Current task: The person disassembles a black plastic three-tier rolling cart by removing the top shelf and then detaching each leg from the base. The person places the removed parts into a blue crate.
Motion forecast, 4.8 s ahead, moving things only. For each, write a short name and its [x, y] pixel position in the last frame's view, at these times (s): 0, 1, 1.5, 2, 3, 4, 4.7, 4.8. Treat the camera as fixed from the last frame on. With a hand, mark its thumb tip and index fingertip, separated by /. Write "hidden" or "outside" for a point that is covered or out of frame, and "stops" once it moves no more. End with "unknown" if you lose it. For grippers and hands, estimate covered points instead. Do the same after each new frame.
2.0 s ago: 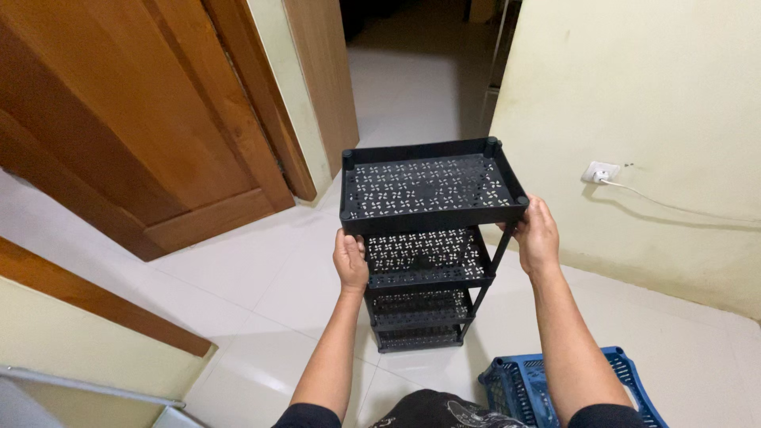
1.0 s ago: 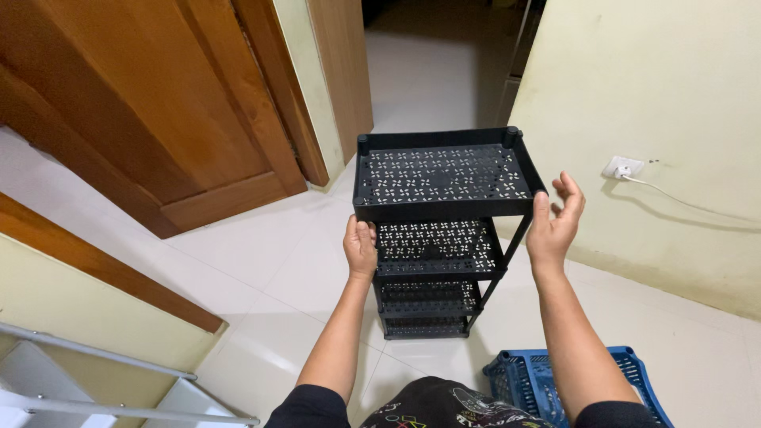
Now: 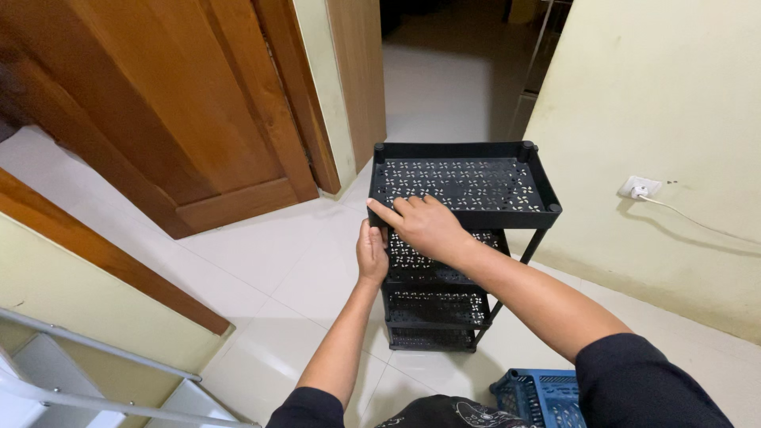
black perforated shelf tray: [459, 185] [460, 186] [451, 186] [450, 185] [446, 185] [411, 174] stops
black plastic tiered cart: [435, 291] [434, 291] [440, 286] [443, 288] [425, 280] [412, 287] [390, 287] [388, 286]
black plastic cart leg: [380, 247] [381, 246] [376, 248] [367, 236] [364, 215] hidden hidden hidden
black plastic cart leg: hidden hidden hidden hidden hidden [449, 264] [424, 267] [424, 266]
black plastic cart leg: [533, 246] [534, 242] [523, 258] [512, 275] [483, 279] [363, 254] [347, 250] [346, 250]
left hand: [372, 225]/[384, 225] [375, 223]/[380, 216] [371, 224]/[380, 220] [426, 250]/[422, 248] [493, 261]/[500, 265] [380, 250]/[364, 242] [431, 247]/[443, 253] [431, 247]/[441, 252]
right hand: [398, 223]/[369, 199] [379, 219]/[367, 191] [475, 234]/[465, 199] [511, 251]/[531, 235] [472, 244]/[500, 249] [448, 242]/[449, 227] [417, 248]/[427, 231] [414, 248]/[432, 233]

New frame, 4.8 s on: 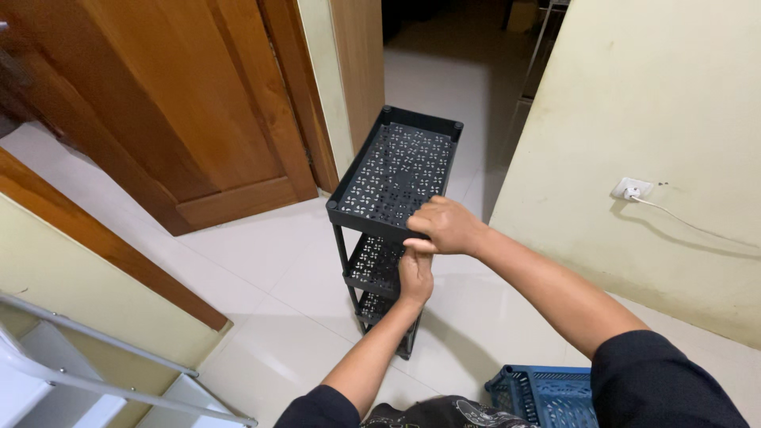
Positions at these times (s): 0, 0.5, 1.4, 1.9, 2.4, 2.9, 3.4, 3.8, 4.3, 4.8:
black perforated shelf tray: [400, 174] [412, 171] [439, 163] [440, 181] [433, 192] [445, 190] [458, 185] [434, 191] [421, 188] [449, 183]
black plastic tiered cart: [380, 283] [391, 284] [428, 281] [428, 284] [423, 288] [413, 284] [412, 283] [422, 289] [422, 282] [424, 282]
black plastic cart leg: hidden [478, 189] [514, 210] [508, 238] [501, 266] [491, 267] [486, 268] [495, 281] [501, 269] [501, 269]
black plastic cart leg: [416, 264] [404, 264] [400, 261] [378, 264] [353, 259] [346, 254] [348, 253] [349, 255] [350, 247] [354, 243]
black plastic cart leg: [340, 247] [345, 231] [366, 216] hidden hidden hidden hidden hidden hidden hidden
left hand: [423, 245]/[434, 250] [407, 250]/[423, 249] [406, 244]/[416, 239] [374, 249]/[394, 250] [442, 275]/[438, 275] [507, 254]/[512, 253] [495, 266]/[497, 255] [327, 238]/[316, 220] [323, 212]/[349, 213] [336, 202]/[358, 196]
right hand: [406, 246]/[424, 232] [393, 241]/[412, 234] [387, 222]/[404, 224] [434, 240]/[423, 197] [503, 247]/[515, 232] [470, 248]/[503, 244] [469, 245]/[502, 243] [473, 251]/[506, 249] [477, 241]/[515, 241] [493, 233]/[531, 232]

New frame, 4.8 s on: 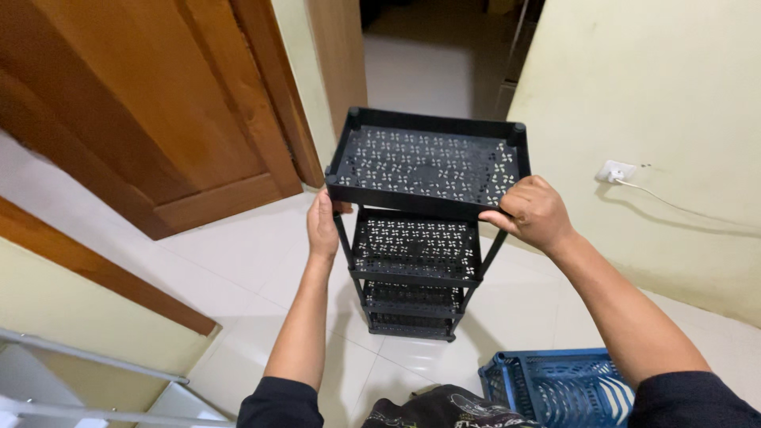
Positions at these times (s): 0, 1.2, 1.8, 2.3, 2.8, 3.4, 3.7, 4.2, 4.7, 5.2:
black perforated shelf tray: [430, 164] [594, 304] [594, 398] [584, 400] [563, 390] stops
black plastic cart leg: [492, 252] [466, 325] [466, 329] [458, 325] [489, 273] [491, 267] [493, 265] [496, 268] [509, 250] [513, 245]
black plastic cart leg: [341, 235] [344, 259] stops
left hand: [320, 194]/[343, 187] [474, 327]/[479, 312] [477, 337]/[484, 325] [464, 327]/[469, 316] [361, 301]/[352, 296] [466, 306]/[466, 281] [468, 301]/[465, 295] [466, 298]/[464, 293] [467, 300]/[466, 294] [448, 297]/[451, 281]
right hand: [481, 218]/[518, 216] [583, 370]/[606, 392] outside outside [503, 321]/[508, 308] [477, 256]/[474, 274] [478, 257]/[477, 277] [484, 257]/[483, 258] [491, 236]/[486, 239] [498, 229]/[493, 228]

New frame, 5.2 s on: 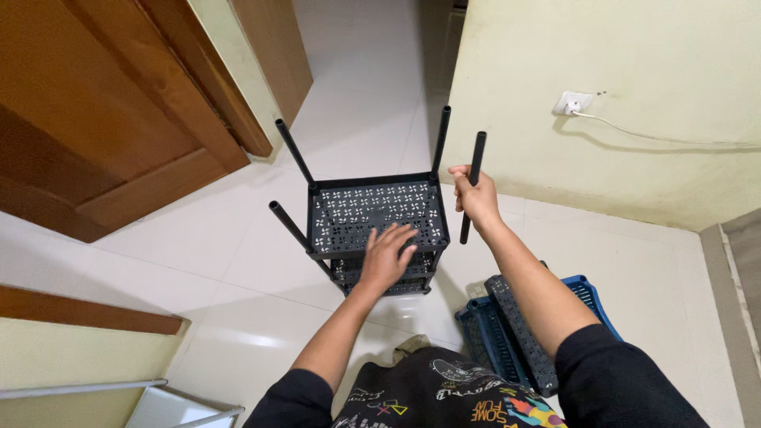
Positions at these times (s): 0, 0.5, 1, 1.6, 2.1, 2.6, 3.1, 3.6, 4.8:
black plastic tiered cart: [377, 226] [372, 228] [373, 230] [374, 227] [377, 232] [375, 251] stops
black plastic cart leg: [472, 187] [527, 255] [532, 311] [564, 286] stops
black plastic cart leg: [441, 140] [441, 140] [441, 140] [441, 140] [441, 140] [450, 175] [456, 175] [457, 177] [460, 171]
left hand: [414, 248]/[414, 232] [416, 258]/[416, 243] [437, 265]/[439, 246] [426, 243]/[413, 217] [412, 266]/[417, 256] [415, 297]/[420, 258] stops
right hand: [456, 172]/[451, 172] [513, 252]/[515, 243] [519, 322]/[521, 314] [492, 231]/[494, 218] [451, 176]/[459, 150] [435, 170]/[435, 185] [440, 175]/[447, 172] [453, 187]/[448, 183] [448, 180]/[448, 170]

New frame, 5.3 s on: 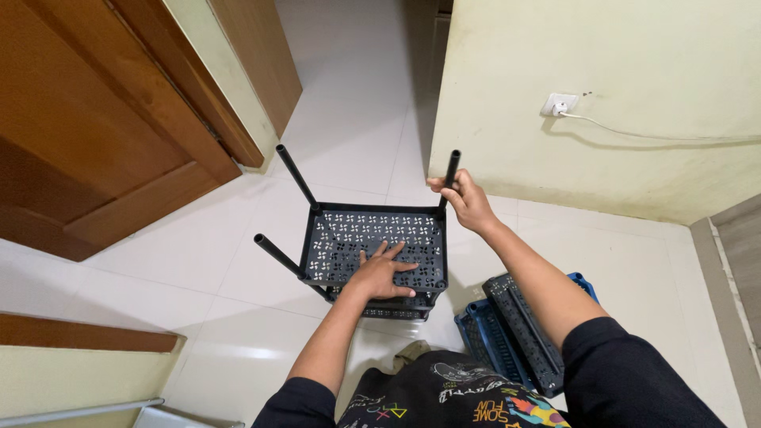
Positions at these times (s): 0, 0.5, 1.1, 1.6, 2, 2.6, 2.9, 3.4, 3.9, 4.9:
black plastic tiered cart: [374, 252] [375, 252] [376, 253] [366, 250] [370, 249] [376, 254] [379, 254] [394, 242] stops
black plastic cart leg: [449, 178] [451, 173] [501, 163] [529, 304] [529, 317] hidden hidden hidden hidden hidden
black plastic cart leg: [278, 256] [278, 256] [278, 256] [278, 256] [278, 256] [278, 256] [278, 256] [312, 262] [320, 260] [390, 222]
right hand: [444, 187]/[444, 183] [445, 191]/[449, 170] [498, 184]/[499, 169] [528, 313]/[531, 301] [525, 330]/[523, 303] [468, 237]/[465, 222] [372, 246]/[361, 234] [302, 263]/[306, 267] [306, 265]/[312, 275] [369, 221]/[369, 227]

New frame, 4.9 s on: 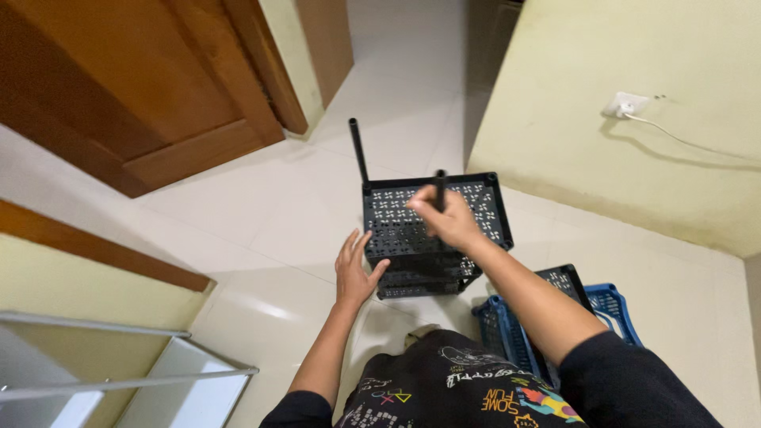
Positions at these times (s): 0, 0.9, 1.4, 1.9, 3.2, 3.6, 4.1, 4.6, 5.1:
black plastic tiered cart: [433, 228] [436, 234] [430, 234] [434, 242] [446, 241] [448, 241] [450, 244] stops
black plastic cart leg: [440, 204] [569, 322] [566, 330] hidden hidden hidden hidden hidden hidden
black plastic cart leg: [359, 151] [359, 151] [359, 151] [359, 151] [379, 163] [382, 162] [383, 165] stops
left hand: [388, 262]/[369, 234] [396, 240]/[387, 218] [363, 241]/[351, 208] [371, 249]/[362, 215] [380, 232]/[371, 201] [382, 235]/[373, 203] [381, 235]/[373, 205] [385, 237]/[377, 206] [384, 234]/[380, 206]
right hand: [414, 202]/[413, 208] [561, 324]/[567, 311] [563, 291]/[562, 277] [467, 205]/[460, 196] [362, 158]/[367, 166] [368, 152]/[370, 174] [375, 165]/[375, 161] [366, 154]/[370, 168] [377, 174]/[378, 167]

